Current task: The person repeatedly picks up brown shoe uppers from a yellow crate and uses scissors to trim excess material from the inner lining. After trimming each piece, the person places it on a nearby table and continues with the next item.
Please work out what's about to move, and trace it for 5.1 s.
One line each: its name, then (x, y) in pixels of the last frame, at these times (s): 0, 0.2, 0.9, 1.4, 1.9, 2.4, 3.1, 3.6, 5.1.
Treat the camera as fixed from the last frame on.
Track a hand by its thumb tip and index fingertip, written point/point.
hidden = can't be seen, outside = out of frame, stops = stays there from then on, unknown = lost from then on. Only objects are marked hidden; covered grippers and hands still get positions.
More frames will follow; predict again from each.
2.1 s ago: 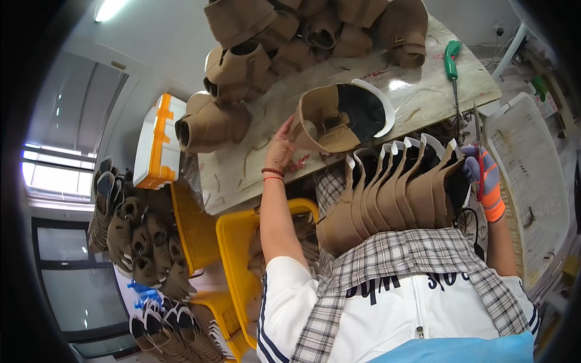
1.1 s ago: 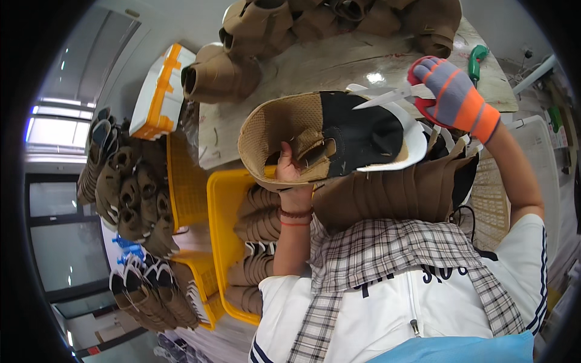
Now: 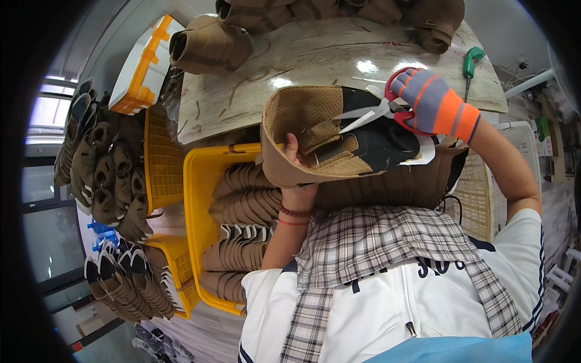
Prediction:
red-handled scissors: (383, 109) (379, 112) (354, 108) (352, 103) (393, 105) (399, 96) (362, 136) (345, 140) (321, 159)
brown shoe upper: (336, 136) (336, 136) (338, 140) (339, 142) (341, 145) (341, 150) (316, 169) (304, 158) (299, 160)
left hand: (287, 137)/(299, 125) (286, 135)/(298, 123) (284, 136)/(302, 123) (285, 135)/(301, 121) (282, 137)/(296, 120) (281, 143)/(291, 125) (281, 202)/(283, 184) (284, 193)/(279, 176) (290, 198)/(292, 186)
right hand: (401, 110)/(394, 93) (401, 114)/(393, 98) (383, 106)/(371, 83) (377, 99)/(373, 79) (412, 101)/(404, 77) (417, 99)/(414, 80) (389, 134)/(372, 106) (369, 134)/(353, 115) (343, 145)/(336, 135)

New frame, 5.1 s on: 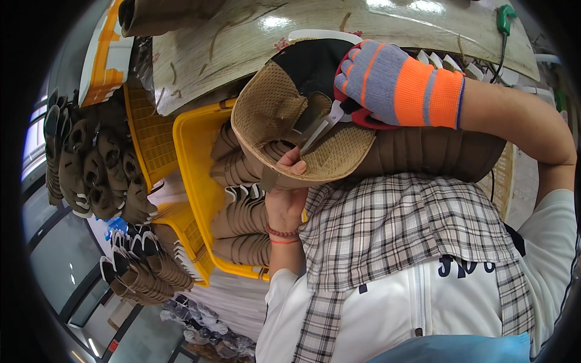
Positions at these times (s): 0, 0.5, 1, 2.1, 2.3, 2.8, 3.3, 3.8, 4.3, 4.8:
red-handled scissors: (337, 113) (330, 113) (365, 83) (339, 107) (335, 110) (341, 105) (338, 100) (331, 80) (318, 91) (322, 102)
left hand: (301, 164)/(301, 146) (301, 162)/(305, 143) (307, 164)/(305, 144) (309, 160)/(305, 138) (307, 161)/(303, 141) (305, 157)/(297, 141) (263, 136)/(269, 118) (257, 135)/(264, 115) (261, 134)/(262, 113) (257, 132)/(268, 117)
right hand: (365, 94)/(356, 81) (370, 97)/(363, 84) (391, 80)/(378, 59) (370, 122)/(369, 80) (368, 134)/(363, 83) (372, 108)/(377, 83) (366, 117)/(384, 89) (341, 88)/(360, 77) (335, 97)/(354, 81) (332, 104)/(353, 85)

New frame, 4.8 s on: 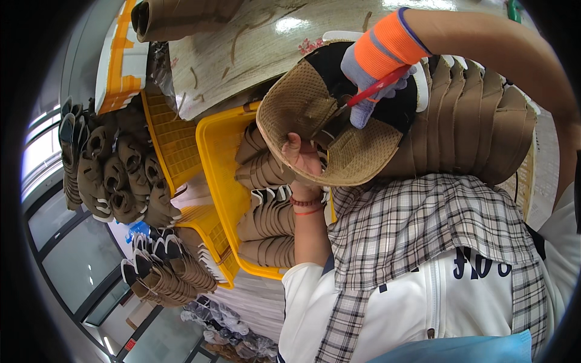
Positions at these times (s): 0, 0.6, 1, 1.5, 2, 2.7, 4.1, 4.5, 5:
red-handled scissors: (350, 103) (347, 101) (343, 101) (345, 111) (299, 45) hidden (544, 205) (575, 222) (560, 216)
brown shoe upper: (331, 113) (333, 114) (332, 113) (332, 113) (334, 79) (569, 118) (554, 159) (545, 189) (544, 197)
left hand: (285, 135)/(296, 120) (283, 135)/(294, 119) (282, 134)/(295, 120) (286, 135)/(293, 118) (294, 94)/(283, 81) (442, 42)/(454, 30) (562, 130)/(562, 129) (557, 160)/(557, 155) (553, 171)/(554, 167)
right hand: (359, 105)/(378, 85) (356, 114)/(377, 90) (357, 120)/(378, 93) (360, 122)/(384, 94) (331, 117)/(332, 72) unknown

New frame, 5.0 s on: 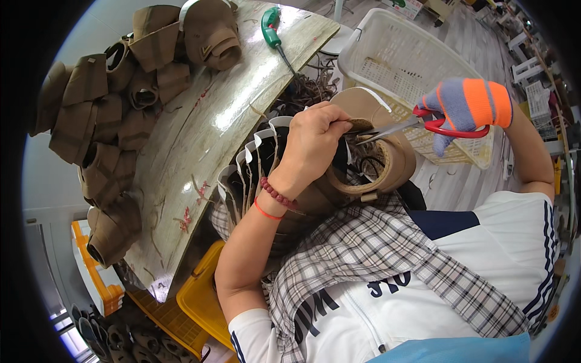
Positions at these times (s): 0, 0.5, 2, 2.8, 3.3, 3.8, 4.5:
red-handled scissors: (413, 121) (411, 111) (319, 160) (203, 112) (246, 93) (266, 152) (277, 207)
brown shoe upper: (372, 143) (371, 143) (339, 156) (186, 111) (192, 113) (192, 113) hidden
stack of nested brown shoe uppers: (304, 200) (304, 200) (279, 200) (172, 166) stops
brown shoe upper: (113, 234) (113, 234) (113, 234) (113, 234) (101, 244) (233, 266) (275, 230)
left hand: (345, 124)/(345, 119) (344, 123)/(343, 119) (256, 272)/(248, 248) (161, 223)/(155, 215) (94, 272)/(88, 271) (219, 332)/(211, 313) (251, 256)/(244, 248)
right hand: (433, 151)/(429, 116) (428, 124)/(432, 107) (321, 197)/(303, 182) (197, 126)/(194, 123) (236, 103)/(238, 107) (260, 168)/(242, 153) (289, 200)/(275, 193)

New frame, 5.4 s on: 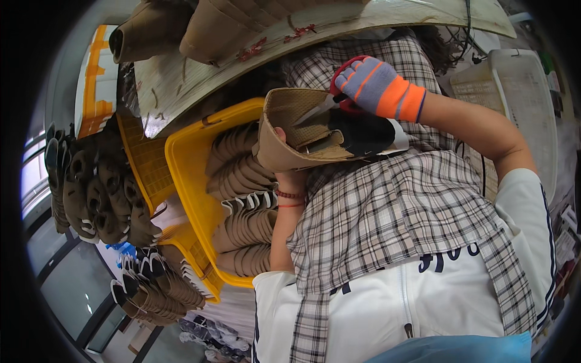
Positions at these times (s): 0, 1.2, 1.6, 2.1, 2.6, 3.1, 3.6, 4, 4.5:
red-handled scissors: (329, 103) (333, 147) (362, 128) (372, 137) (343, 147) (338, 149) (348, 135) (328, 131) (350, 130)
brown shoe upper: (325, 130) (318, 154) (325, 150) (326, 151) (325, 150) (324, 150) (326, 145) stops
left hand: (277, 132)/(286, 120) (298, 183)/(306, 170) (302, 183)/(311, 170) (305, 182)/(311, 168) (307, 182)/(309, 165) (308, 182)/(312, 165) (281, 154)/(283, 146) (277, 147)/(281, 145) (277, 148)/(279, 144)
right hand: (347, 99)/(343, 81) (361, 142)/(349, 126) (378, 129)/(371, 113) (388, 135)/(382, 118) (361, 159)/(363, 128) (356, 166)/(364, 133) (361, 144)/(382, 143) (332, 139)/(367, 143) (364, 146)/(379, 134)

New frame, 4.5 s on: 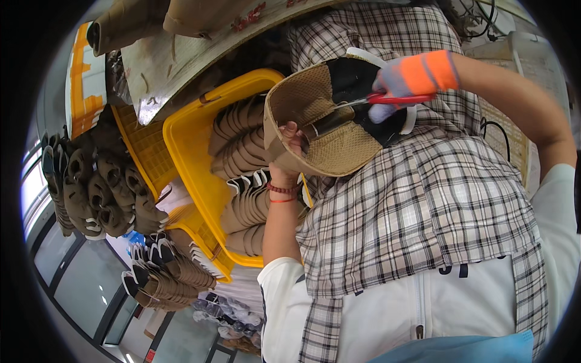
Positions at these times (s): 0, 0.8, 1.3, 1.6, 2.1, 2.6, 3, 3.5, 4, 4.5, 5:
red-handled scissors: (365, 101) (381, 111) (387, 121) (395, 104) (371, 91) (371, 95) (434, 25) (498, 1) hidden outside outside
brown shoe upper: (332, 116) (334, 116) (334, 117) (331, 110) (326, 111) (331, 112) (281, 17) outside hidden outside outside
brown shoe upper: (123, 25) (123, 25) (123, 25) (123, 25) (123, 25) (123, 25) (123, 25) (123, 25) (123, 25) (118, 34) (70, 160)
left hand: (282, 122)/(283, 117) (284, 117)/(288, 110) (285, 117)/(291, 108) (289, 105)/(286, 91) (293, 110)/(287, 92) (297, 119)/(290, 100) (202, 47)/(198, 28) outside outside (119, 48)/(107, 54) (88, 241)/(82, 212)
right hand: (382, 119)/(398, 105) (407, 107)/(405, 91) (405, 132)/(411, 111) (403, 106)/(427, 127) (377, 87)/(404, 108) (387, 112)/(399, 108) (419, 47)/(416, 40) (454, 1)/outside outside outside outside

